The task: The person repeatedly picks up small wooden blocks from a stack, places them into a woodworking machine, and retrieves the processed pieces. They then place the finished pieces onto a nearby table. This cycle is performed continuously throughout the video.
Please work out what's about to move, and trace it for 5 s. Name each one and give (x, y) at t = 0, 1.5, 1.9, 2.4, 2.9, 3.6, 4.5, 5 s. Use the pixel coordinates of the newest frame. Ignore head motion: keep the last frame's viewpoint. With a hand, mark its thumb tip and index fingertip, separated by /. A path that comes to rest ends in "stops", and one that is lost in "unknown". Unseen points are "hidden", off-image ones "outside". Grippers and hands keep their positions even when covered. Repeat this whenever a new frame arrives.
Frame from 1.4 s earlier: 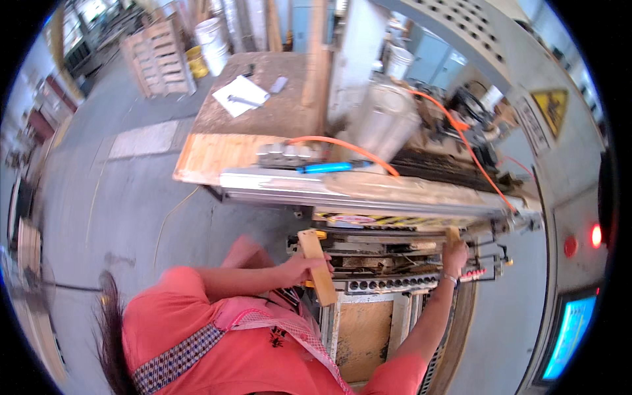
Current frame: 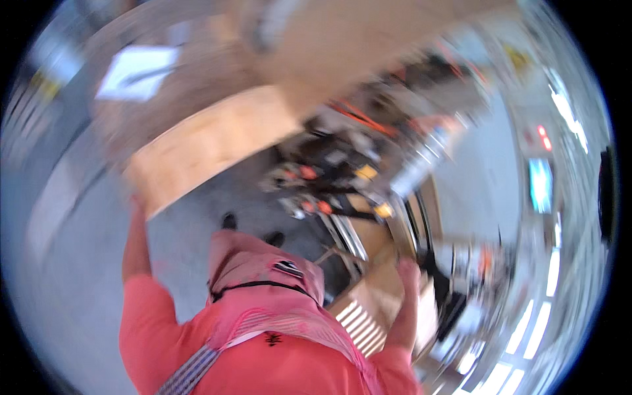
small wooden block: (137, 186) hidden (158, 201) (158, 201) hidden hidden hidden hidden
small wooden block: hidden (437, 132) (437, 132) (437, 132) (429, 146) (415, 171) (409, 179) (407, 178)
small wooden block: hidden (389, 364) (428, 331) (444, 184) (424, 123) (426, 170) (421, 123) (423, 123)
left hand: (135, 171)/(136, 172) (246, 217)/(243, 221) (344, 222)/(345, 219) (400, 210)/(401, 211) (396, 189)/(399, 187) (420, 181)/(416, 169) (406, 179)/(405, 176) (404, 177)/(403, 174)
right hand: (400, 266)/(400, 266) (382, 366)/(383, 369) (419, 336)/(428, 338) (441, 200)/(450, 195) (426, 134)/(430, 131) (432, 186)/(429, 177) (422, 136)/(427, 134) (423, 135)/(428, 136)

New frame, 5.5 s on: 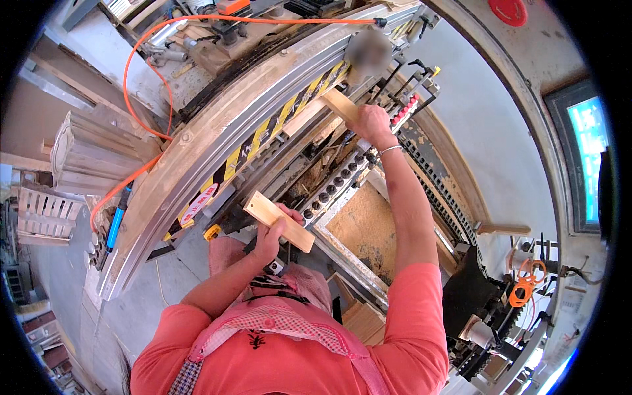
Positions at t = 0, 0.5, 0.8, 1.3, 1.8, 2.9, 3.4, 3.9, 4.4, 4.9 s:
right hand: (349, 124)/(363, 120) (347, 120)/(360, 116) (347, 119)/(358, 114) (345, 120)/(358, 114) (349, 117)/(355, 115) (344, 119)/(356, 113) (342, 116)/(357, 108) stops

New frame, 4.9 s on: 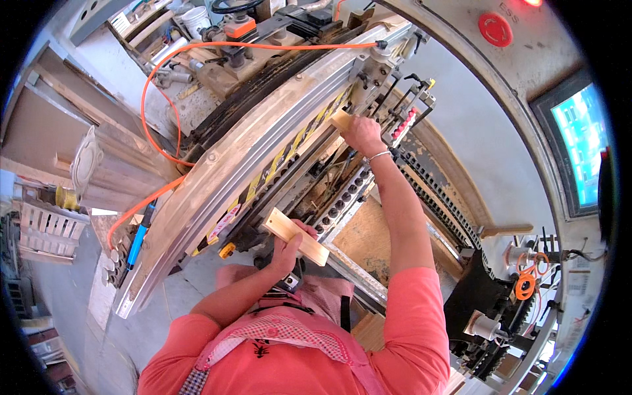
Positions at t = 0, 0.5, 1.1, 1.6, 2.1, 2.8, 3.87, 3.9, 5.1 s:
small wooden block: (295, 236) (298, 236) (299, 236) (296, 239) (229, 297) (118, 289) (127, 277) stops
small wooden block: (343, 122) (346, 117) (345, 116) (346, 116) (351, 115) (374, 211) stops
left hand: (301, 235)/(303, 228) (299, 236)/(303, 230) (299, 236)/(303, 229) (303, 235)/(308, 224) (241, 281)/(244, 272) (122, 284)/(125, 283) (136, 284)/(139, 281) (138, 288)/(141, 286) (228, 356)/(241, 349)
right hand: (342, 134)/(356, 126) (348, 130)/(360, 124) (347, 129)/(358, 124) (348, 126)/(359, 122) (348, 124)/(363, 116) (371, 236)/(381, 231) (216, 344)/(214, 338) (214, 345)/(211, 340) (235, 364)/(238, 359)

